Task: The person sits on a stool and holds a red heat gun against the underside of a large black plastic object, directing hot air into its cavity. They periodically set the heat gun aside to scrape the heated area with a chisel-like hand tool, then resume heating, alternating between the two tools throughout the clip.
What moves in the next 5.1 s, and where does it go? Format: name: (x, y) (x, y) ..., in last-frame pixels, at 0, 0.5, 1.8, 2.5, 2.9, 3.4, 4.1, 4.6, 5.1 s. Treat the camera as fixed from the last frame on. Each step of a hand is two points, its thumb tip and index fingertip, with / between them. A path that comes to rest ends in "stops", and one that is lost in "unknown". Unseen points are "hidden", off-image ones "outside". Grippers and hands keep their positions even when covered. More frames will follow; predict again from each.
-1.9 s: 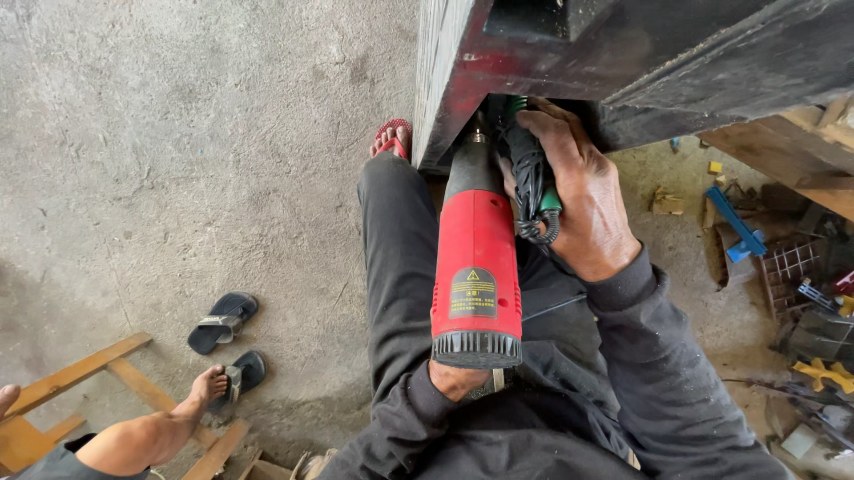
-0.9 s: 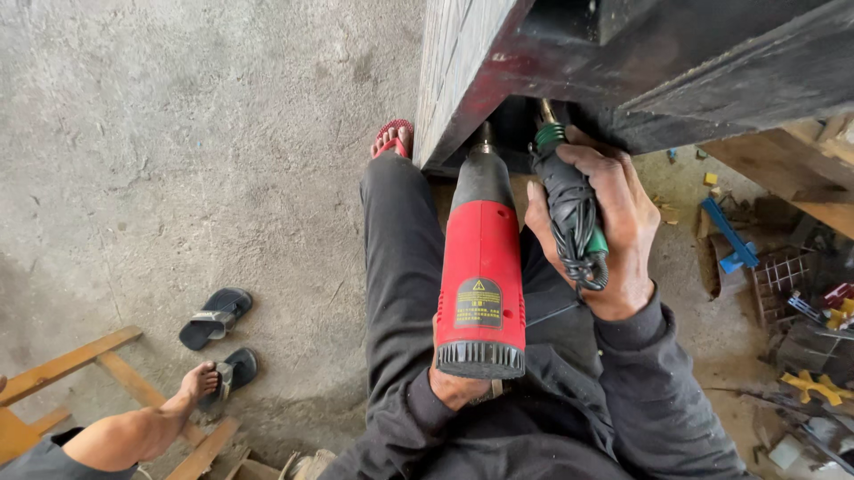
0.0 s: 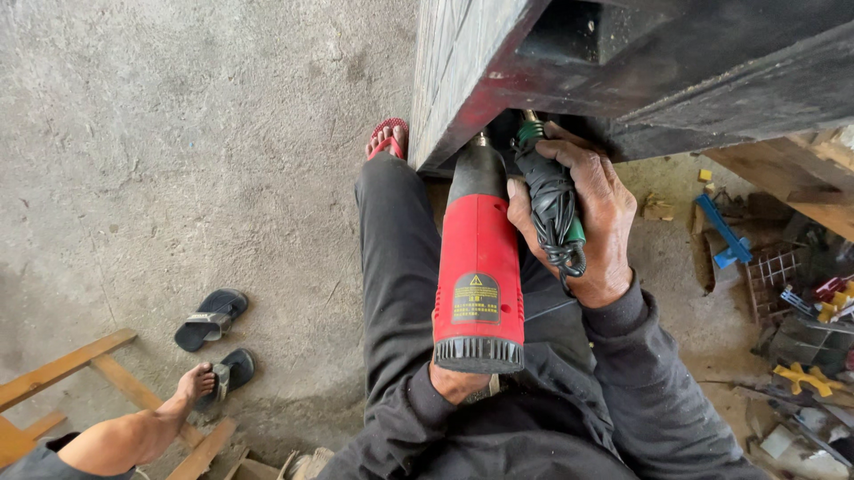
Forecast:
green-handled chisel-tip soldering iron wrapped in cord: (544, 173) (549, 185) (543, 176) (557, 215) (573, 200) (570, 199) (573, 202) (571, 200) (561, 201)
left hand: (482, 312)/(495, 291) (482, 306)/(491, 281) (491, 322)/(498, 300) (485, 327)/(485, 296) (483, 324)/(488, 303) (494, 331)/(502, 308) (496, 333)/(496, 307) (499, 332)/(505, 301) (502, 322)/(497, 292)
right hand: (515, 184)/(545, 145) (523, 201)/(546, 155) (519, 188)/(543, 140) (539, 241)/(560, 196) (549, 220)/(580, 184) (548, 220)/(576, 183) (548, 225)/(575, 183) (556, 231)/(570, 183) (552, 239)/(557, 182)

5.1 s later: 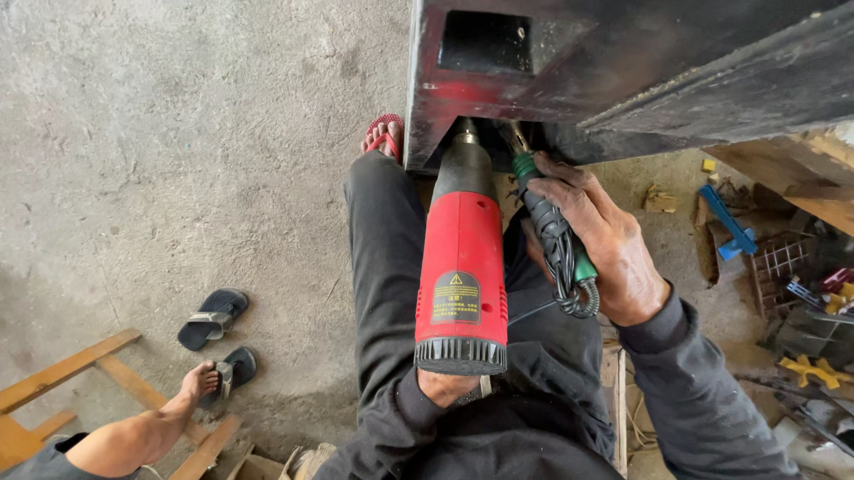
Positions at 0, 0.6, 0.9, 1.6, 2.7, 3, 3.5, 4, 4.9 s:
green-handled chisel-tip soldering iron wrapped in cord: (542, 200) (528, 193) (524, 187) (510, 171) (545, 219) (535, 213) (554, 204) (560, 207) (550, 210)
left hand: (492, 321)/(486, 291) (487, 311)/(484, 284) (484, 311)/(480, 282) (484, 317)/(482, 282) (486, 319)/(493, 294) (481, 326)/(486, 305) (488, 326)/(487, 299) (470, 318)/(485, 302) (472, 327)/(484, 310)
right hand: (534, 238)/(535, 181) (519, 223)/(524, 166) (509, 209)/(520, 152) (490, 174)/(510, 118) (522, 234)/(553, 196) (514, 237)/(543, 201) (532, 234)/(554, 186) (542, 245)/(557, 191) (544, 252)/(545, 197)

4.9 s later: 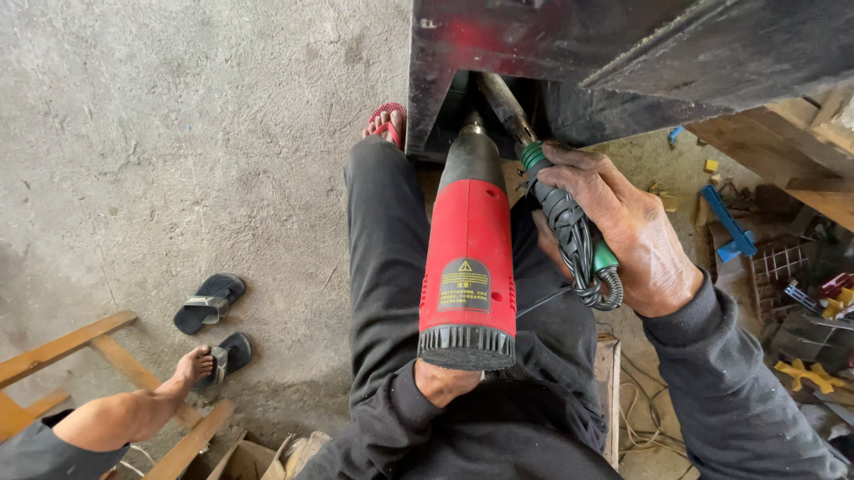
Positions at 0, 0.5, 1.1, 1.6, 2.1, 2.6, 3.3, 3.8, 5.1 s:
red heat gun: (468, 245) (472, 247) (469, 251) (468, 252) (468, 241) (467, 239) (467, 240) (470, 240) (492, 226)
green-handled chisel-tip soldering iron wrapped in cord: (550, 184) (545, 171) (553, 195) (568, 208) (583, 192) (588, 187) (559, 192) (554, 187) (555, 161)
left hand: (468, 310)/(481, 293) (496, 324)/(496, 291) (498, 329)/(499, 301) (495, 330)/(493, 304) (500, 320)/(501, 294) (496, 324)/(501, 302) (493, 323)/(498, 301) (496, 324)/(504, 299) (500, 307)/(502, 276)
right hand: (542, 227)/(545, 169) (538, 212)/(542, 155) (539, 230)/(558, 181) (551, 238)/(579, 208) (564, 226)/(591, 187) (573, 228)/(591, 175) (559, 246)/(560, 188) (552, 242)/(553, 180) (541, 189)/(564, 163)

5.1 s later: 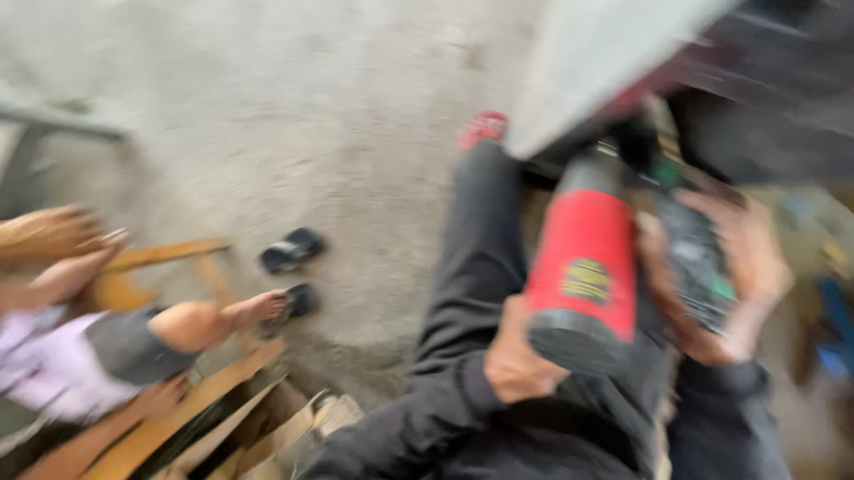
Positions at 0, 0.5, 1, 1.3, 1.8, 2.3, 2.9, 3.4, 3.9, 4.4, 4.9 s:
red heat gun: (584, 256) (583, 235) (556, 267) (548, 264) (547, 256) (541, 254) (534, 254) (529, 267) (544, 276) (540, 273) (568, 264)
green-handled chisel-tip soldering iron wrapped in cord: (681, 208) (688, 184) (685, 253) (673, 263) (669, 264) (621, 263) (628, 264) outside outside outside hidden
left hand: (572, 336)/(581, 307) (599, 316)/(584, 255) (558, 351)/(566, 320) (550, 352)/(559, 332) (562, 338)/(563, 330) (571, 333)/(558, 341) (562, 332)/(561, 324) (564, 337)/(561, 333) (583, 340)/(578, 336) (585, 339)/(574, 302) (608, 337)/(596, 353)
right hand: (657, 232)/(691, 212) (661, 214)/(692, 192) (657, 275)/(698, 255) (649, 283)/(687, 264) (635, 292)/(681, 266) (624, 318)/(624, 273) (616, 326)/(658, 279) outside outside outside unknown

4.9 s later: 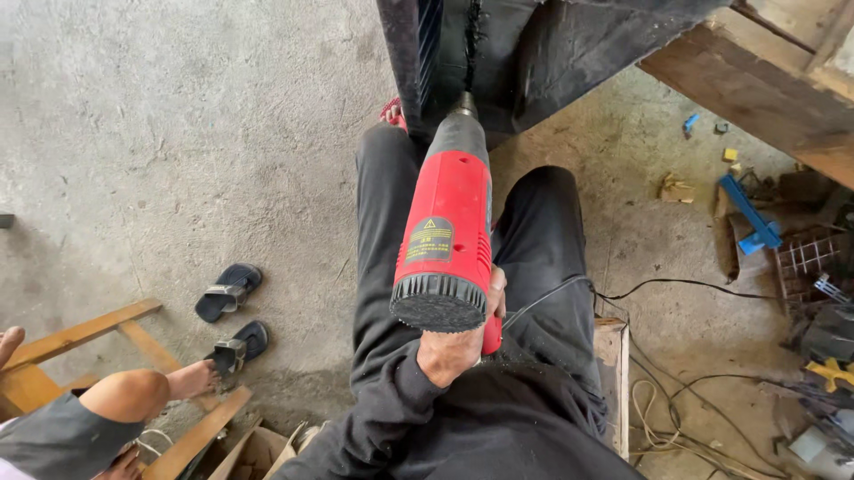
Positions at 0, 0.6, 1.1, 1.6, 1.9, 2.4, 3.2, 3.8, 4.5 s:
red heat gun: (450, 217) (434, 221) (439, 239) (452, 243) (454, 231) (468, 225) (460, 219) (454, 222) (442, 221)
left hand: (503, 276)/(497, 295) (491, 277)/(489, 266) (440, 305)/(438, 255) (433, 130)/(386, 94) (427, 127)/(385, 90) (414, 138)/(383, 98) (435, 178)/(396, 127) (420, 179)/(398, 129) (425, 180)/(413, 140)

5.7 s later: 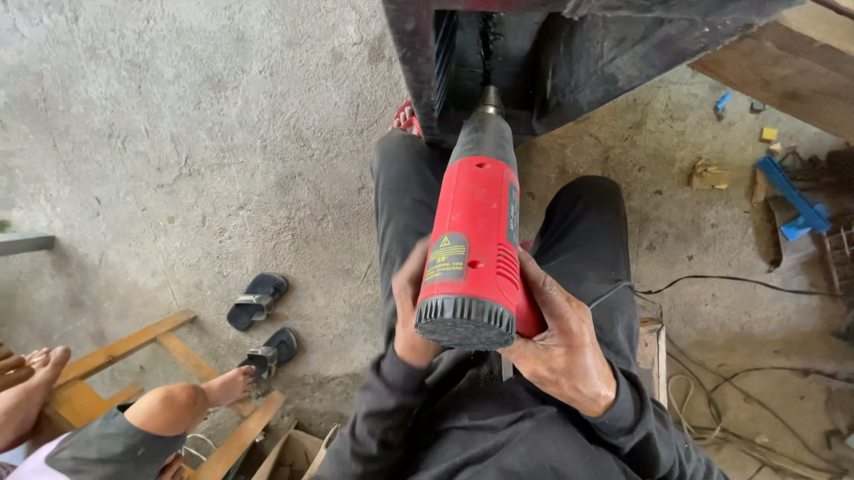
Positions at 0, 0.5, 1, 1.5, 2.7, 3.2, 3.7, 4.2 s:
red heat gun: (475, 224) (464, 226) (443, 222) (454, 222) (480, 189) (462, 205) (464, 212) (457, 211)
left hand: (457, 278)/(456, 237) (485, 330)/(493, 303) (467, 320)/(477, 300) (470, 326)/(489, 306) (499, 299)/(511, 268) (476, 318)/(492, 283) (477, 331)/(495, 298) (473, 322)/(497, 293)
right hand: (484, 330)/(514, 246) (477, 331)/(508, 244) (472, 327)/(491, 233) (476, 338)/(496, 238) (473, 302)/(488, 237) (466, 323)/(487, 233) (477, 327)/(495, 232) (477, 324)/(498, 228)

